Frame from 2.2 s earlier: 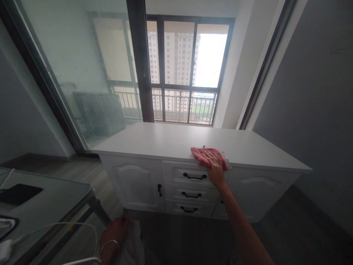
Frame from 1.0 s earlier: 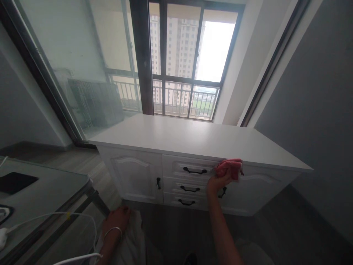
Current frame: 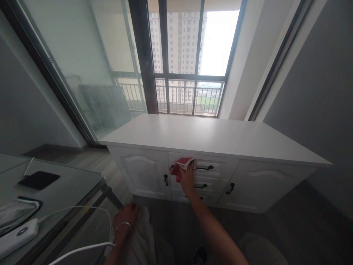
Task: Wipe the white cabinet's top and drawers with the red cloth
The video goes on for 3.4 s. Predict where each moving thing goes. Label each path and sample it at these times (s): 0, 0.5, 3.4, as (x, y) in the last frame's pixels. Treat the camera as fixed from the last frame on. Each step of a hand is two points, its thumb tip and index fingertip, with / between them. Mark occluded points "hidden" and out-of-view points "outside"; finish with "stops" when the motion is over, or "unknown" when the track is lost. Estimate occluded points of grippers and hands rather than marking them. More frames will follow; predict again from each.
red cloth: (182, 167) (189, 176) (261, 218)
white drawer with black handle: (202, 165) (202, 165) (203, 185)
left hand: (136, 205)/(137, 207) (135, 206)/(136, 208) (204, 192)/(207, 193)
right hand: (182, 172)/(178, 165) (197, 181)/(189, 178) (272, 215)/(269, 216)

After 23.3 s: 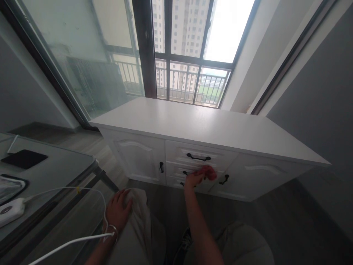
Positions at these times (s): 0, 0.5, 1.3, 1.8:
red cloth: hidden (181, 179) (223, 166) (229, 130)
left hand: (129, 198)/(129, 191) (122, 202)/(122, 195) (126, 199)/(126, 192) (126, 199)/(127, 192)

